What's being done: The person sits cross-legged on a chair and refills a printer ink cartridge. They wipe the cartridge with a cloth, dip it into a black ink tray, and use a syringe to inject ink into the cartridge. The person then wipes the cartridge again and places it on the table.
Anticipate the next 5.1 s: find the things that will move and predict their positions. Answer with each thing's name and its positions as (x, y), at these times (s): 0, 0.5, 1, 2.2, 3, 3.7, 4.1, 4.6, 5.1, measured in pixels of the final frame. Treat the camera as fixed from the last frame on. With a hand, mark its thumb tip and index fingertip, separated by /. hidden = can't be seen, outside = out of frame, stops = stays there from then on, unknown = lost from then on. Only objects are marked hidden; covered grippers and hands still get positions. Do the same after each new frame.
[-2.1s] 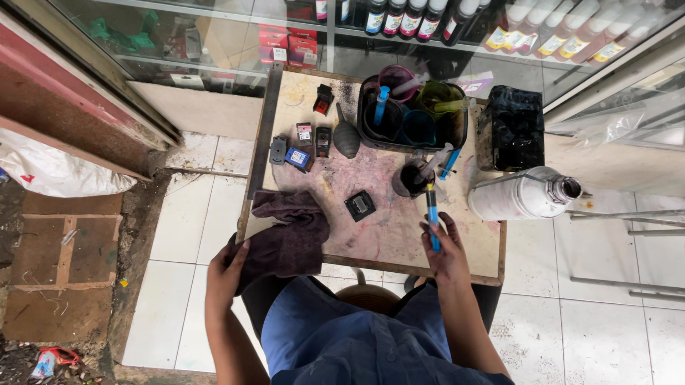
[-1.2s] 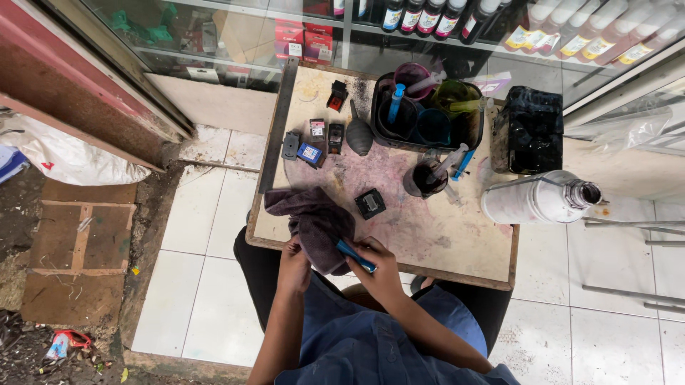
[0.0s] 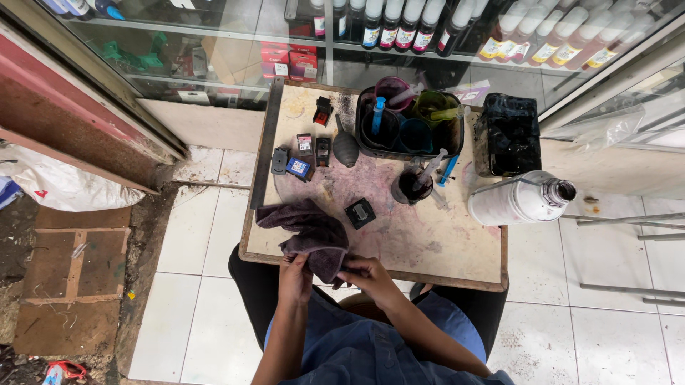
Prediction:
dark purple cloth: (310, 235) (312, 234) (294, 246) (306, 237) stops
blue syringe with yellow tip: hidden hidden (350, 249) (350, 246) (347, 253) (349, 259) (350, 259) (349, 262) (345, 268)
left hand: (310, 247)/(308, 241) (308, 248)/(308, 241) (298, 245)/(305, 240) (298, 241)/(302, 224) (312, 253)/(314, 249) (314, 244)/(318, 252) (311, 243)/(313, 260) (313, 242)/(315, 256) (302, 245)/(300, 252)
right hand: (335, 275)/(333, 266) (334, 277)/(331, 271) (352, 261)/(349, 248) (352, 257)/(347, 246) (349, 264)/(348, 250) (347, 264)/(346, 254) (349, 268)/(347, 259) (350, 268)/(346, 260) (344, 272)/(339, 263)

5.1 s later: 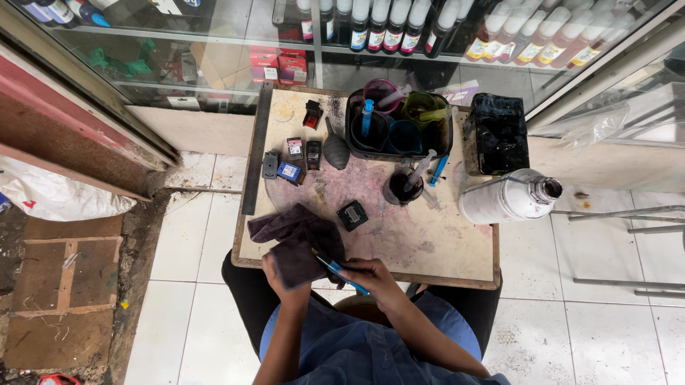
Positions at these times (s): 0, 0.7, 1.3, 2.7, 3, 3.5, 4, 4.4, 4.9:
blue syringe with yellow tip: (338, 271) (399, 243) (414, 251) (392, 254) stops
black square printhead cartridge: (352, 215) (352, 215) (354, 219) (355, 234) stops
left hand: (294, 248)/(292, 255) (293, 226)/(278, 222) (359, 230)/(349, 207) (350, 232)/(352, 218) stops
right hand: (336, 274)/(332, 265) (404, 246)/(400, 232) (414, 255)/(413, 231) (372, 256)/(371, 244) stops

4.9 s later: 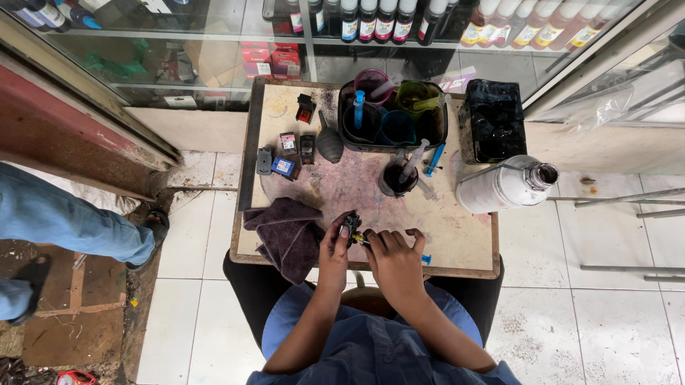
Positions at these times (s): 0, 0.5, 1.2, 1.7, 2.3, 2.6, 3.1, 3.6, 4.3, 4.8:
blue syringe with yellow tip: (389, 247) (389, 248) (390, 249) (391, 249) (390, 249) (391, 248) (377, 256) (372, 261) stops
left hand: (345, 228)/(347, 214) (344, 230)/(347, 215) (345, 230)/(347, 214) (346, 229)/(349, 214) (348, 230)/(350, 215) (351, 229)/(351, 212) (339, 224)/(342, 220) (345, 224)/(344, 227) stops
right hand: (367, 246)/(369, 236) (368, 247)/(370, 238) (369, 247)/(371, 238) (369, 246)/(371, 237) (369, 246)/(371, 237) (369, 246)/(370, 236) (362, 256)/(361, 245) (357, 258)/(357, 248) stops

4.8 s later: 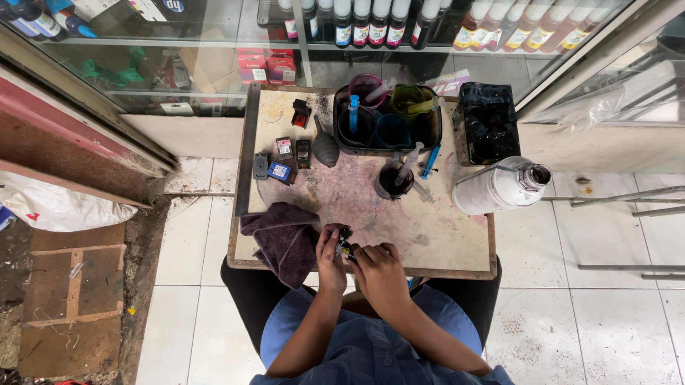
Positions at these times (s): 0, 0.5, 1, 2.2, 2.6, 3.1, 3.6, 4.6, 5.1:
blue syringe with yellow tip: (368, 263) (355, 255) (378, 260) (396, 260) (382, 265) (372, 285) (374, 285) hidden hidden
black square printhead cartridge: (341, 241) (322, 227) (336, 236) (362, 221) (362, 220) (367, 249) (372, 257) (378, 273) (381, 272)
left hand: (338, 231)/(341, 229) (297, 218)/(326, 209) (319, 234)/(342, 211) (351, 213)/(350, 195) (353, 221)/(356, 198) (356, 268)/(369, 215) (378, 288)/(385, 225) (380, 311)/(390, 240) (384, 309)/(390, 242)
right hand: (352, 261)/(354, 253) (353, 277)/(345, 241) (397, 300)/(383, 267) (444, 300)/(408, 270) (400, 323)/(388, 286) (373, 310)/(368, 297) (371, 296)/(373, 290) (378, 292)/(380, 285) (375, 281)/(374, 274)

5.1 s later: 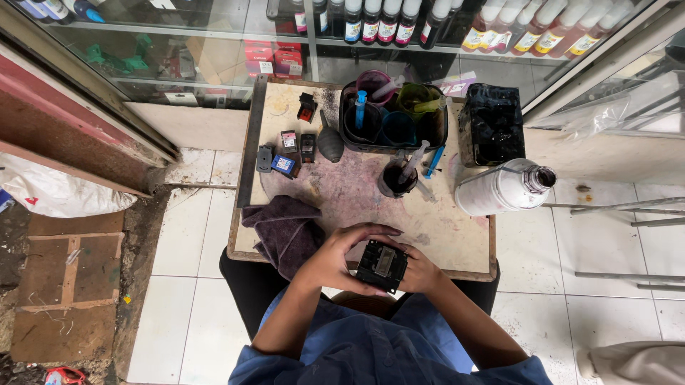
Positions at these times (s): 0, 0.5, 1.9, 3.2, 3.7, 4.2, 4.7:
black square printhead cartridge: (382, 265) (380, 265) (383, 265) (390, 254) (395, 239) stops
left hand: (386, 300)/(394, 234) (385, 299)/(393, 233) (388, 301)/(398, 239) (393, 291)/(409, 228) (397, 278)/(413, 213) (393, 278)/(407, 221) (393, 279)/(409, 219)
right hand: (375, 276)/(374, 268) (373, 277)/(371, 267) (378, 273)/(378, 265) (392, 259)/(389, 262) (378, 259)/(381, 247) (389, 260)/(386, 249) (392, 263)/(389, 254)

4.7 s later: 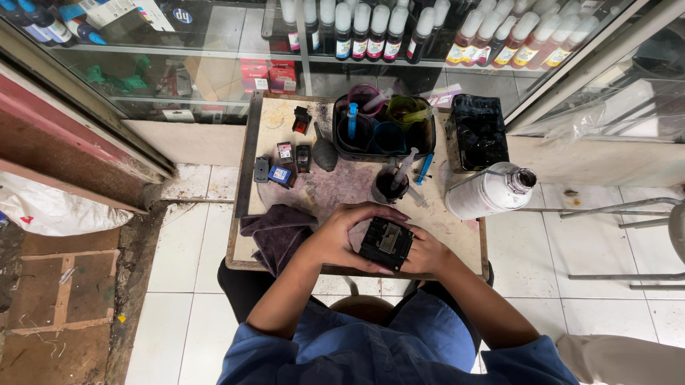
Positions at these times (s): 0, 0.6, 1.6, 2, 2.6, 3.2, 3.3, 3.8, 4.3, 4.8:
right hand: (388, 266)/(386, 257) (387, 266)/(387, 257) (390, 250)/(382, 250) (387, 248)/(381, 245) stops

